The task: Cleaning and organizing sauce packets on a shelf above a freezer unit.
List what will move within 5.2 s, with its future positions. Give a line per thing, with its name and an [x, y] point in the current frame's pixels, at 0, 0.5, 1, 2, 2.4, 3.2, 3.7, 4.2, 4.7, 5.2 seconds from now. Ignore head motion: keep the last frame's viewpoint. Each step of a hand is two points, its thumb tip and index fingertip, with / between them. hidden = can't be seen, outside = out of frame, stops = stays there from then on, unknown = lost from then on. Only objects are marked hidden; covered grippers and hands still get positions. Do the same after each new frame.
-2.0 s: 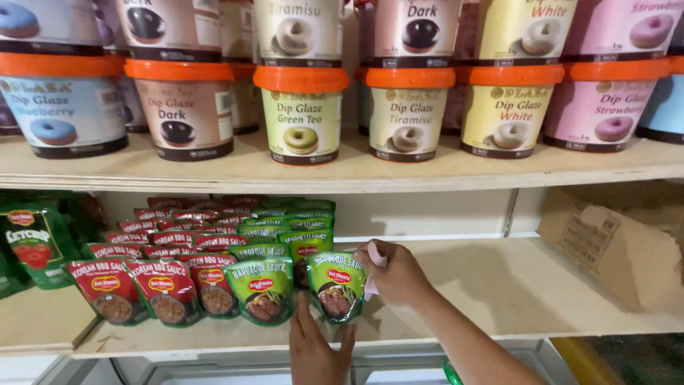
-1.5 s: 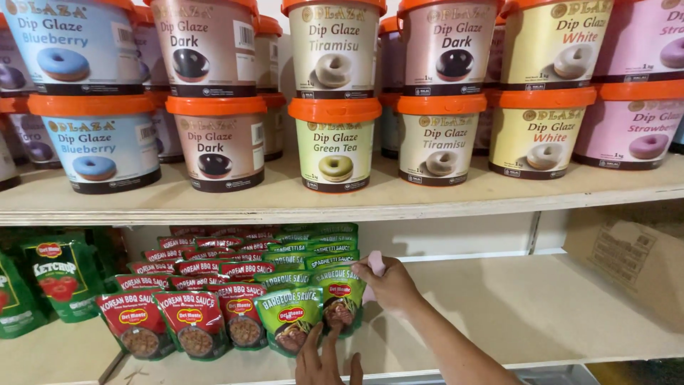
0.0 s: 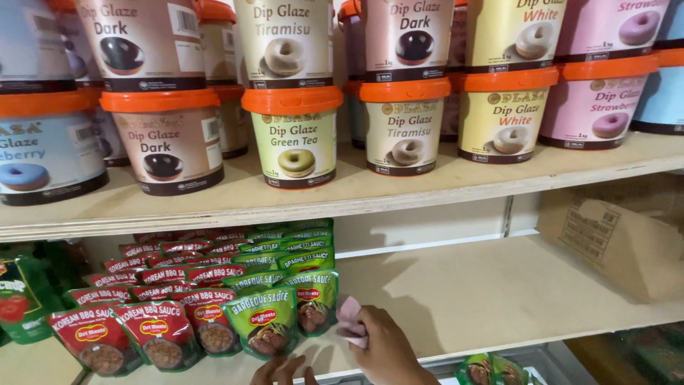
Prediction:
pink cleaning cloth: [351, 321] outside outside outside outside outside outside outside outside outside
right hand: [352, 341]/[350, 318] outside outside outside outside outside outside outside outside outside

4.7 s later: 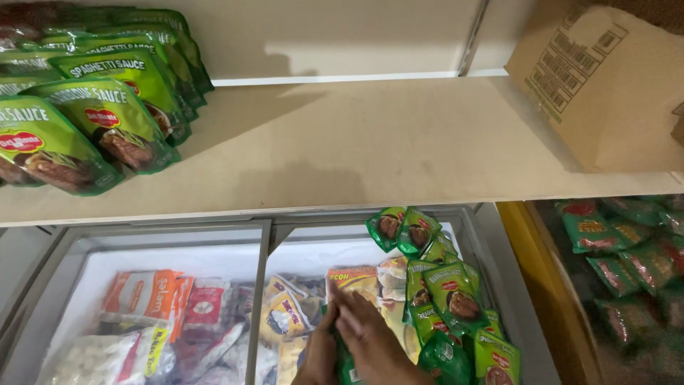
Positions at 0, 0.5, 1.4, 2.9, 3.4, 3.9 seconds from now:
pink cleaning cloth: [340, 296] [363, 333] hidden hidden hidden hidden
green barbeque sauce pouch: [345, 358] [339, 350] [248, 263] [240, 79] [253, 83] [210, 57]
left hand: [333, 305]/[358, 310] [315, 286]/[326, 269] [280, 256]/[309, 250] unknown
right hand: [339, 322]/[334, 288] [368, 286]/[351, 290] [325, 221]/[328, 238] [290, 91]/[285, 70] [304, 103]/[300, 84] [290, 132]/[279, 117]

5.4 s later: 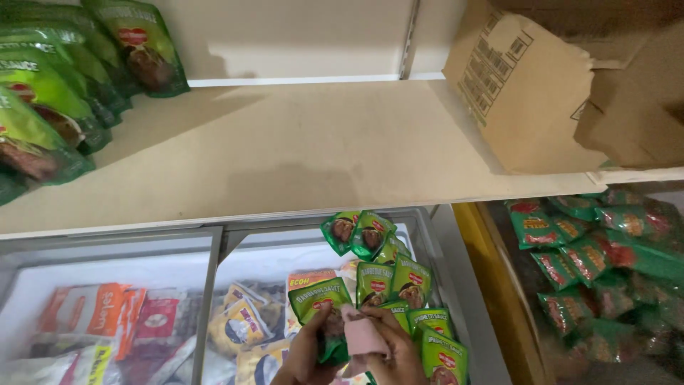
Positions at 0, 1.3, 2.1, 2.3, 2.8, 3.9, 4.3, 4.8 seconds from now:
pink cleaning cloth: [363, 336] [310, 351] [303, 356] [295, 368] [325, 293] [218, 96] [197, 92] [201, 112]
green barbeque sauce pouch: [323, 312] [280, 335] [276, 342] [270, 332] [255, 316] [148, 67] [130, 62] [128, 63]
left hand: [329, 306]/[349, 313] [297, 347]/[305, 333] [284, 321]/[302, 319] [258, 313]/[285, 315] [275, 315]/[277, 288] [209, 191]/[197, 168] [216, 194]/[206, 174] [223, 196]/[214, 180]
right hand: [358, 348]/[351, 320] [307, 339]/[306, 323] [328, 334]/[326, 314] [304, 344]/[298, 328] [312, 288]/[312, 299] [221, 53]/[217, 51] [203, 49]/[211, 44] [201, 104]/[204, 92]

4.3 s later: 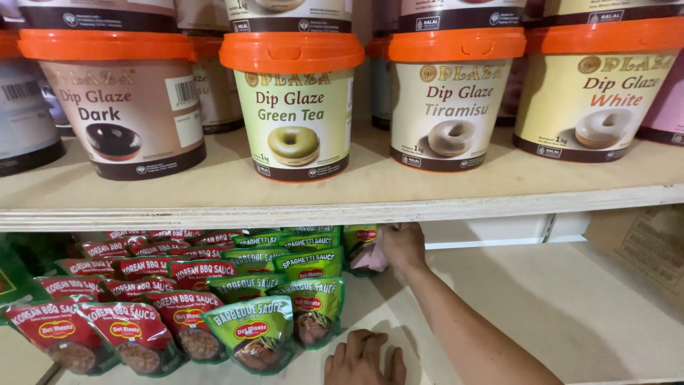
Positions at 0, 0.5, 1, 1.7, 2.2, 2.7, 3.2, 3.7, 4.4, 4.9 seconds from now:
pink cleaning cloth: [370, 257] [371, 273] [372, 278] [575, 305] outside outside outside outside outside outside
left hand: [395, 356]/[382, 335] [393, 357]/[382, 339] [391, 355]/[381, 336] [369, 353]/[368, 350] outside unknown
right hand: [382, 225]/[383, 220] [373, 266]/[373, 256] [369, 272]/[372, 260] [579, 313]/[563, 297] outside outside outside outside outside outside

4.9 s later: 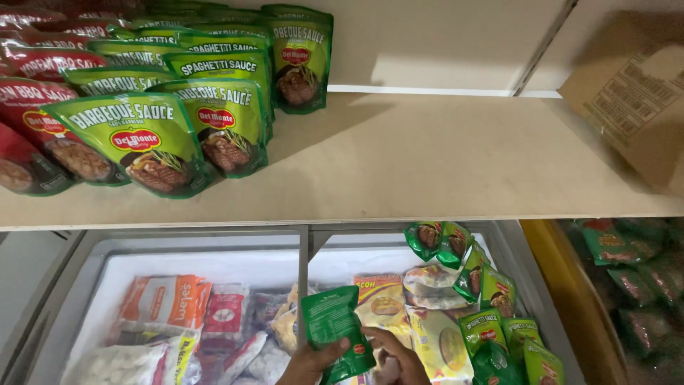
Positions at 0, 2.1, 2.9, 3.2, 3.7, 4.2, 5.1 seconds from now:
pink cleaning cloth: [385, 367] hidden hidden hidden hidden [346, 107] [475, 201]
green barbeque sauce pouch: [337, 333] [366, 204] [315, 93] [326, 96] [312, 91] [311, 96] [306, 84]
left hand: [348, 346]/[349, 323] [358, 255]/[354, 238] [346, 193]/[338, 179] [345, 188]/[338, 179] [346, 186]/[342, 179] [341, 185]/[341, 178] [326, 203]/[311, 157]
right hand: [379, 357]/[372, 331] [383, 182]/[381, 181] [324, 61]/[335, 54] [335, 64]/[345, 58] [316, 71]/[329, 60] [331, 123]/[333, 121] [479, 223]/[485, 190]

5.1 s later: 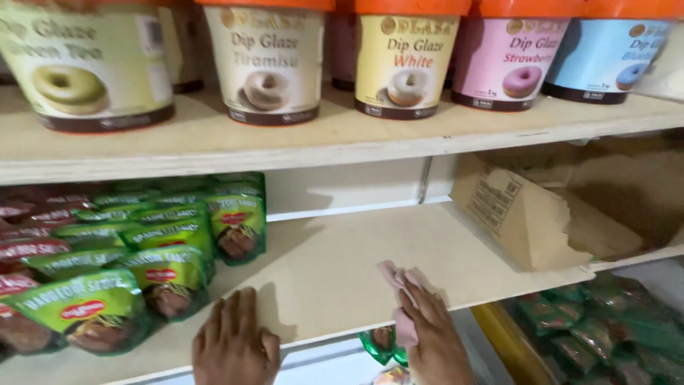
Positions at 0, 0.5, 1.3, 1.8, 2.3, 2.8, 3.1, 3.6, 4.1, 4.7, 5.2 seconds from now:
pink cleaning cloth: [402, 305] [392, 371] outside outside outside outside outside outside outside outside hidden
green barbeque sauce pouch: hidden [427, 366] outside outside outside outside outside outside outside outside outside
left hand: [265, 332]/[248, 290] [285, 354]/[259, 328] outside outside outside outside outside outside outside outside outside
right hand: [409, 326]/[408, 293] outside/[429, 380] outside outside unknown

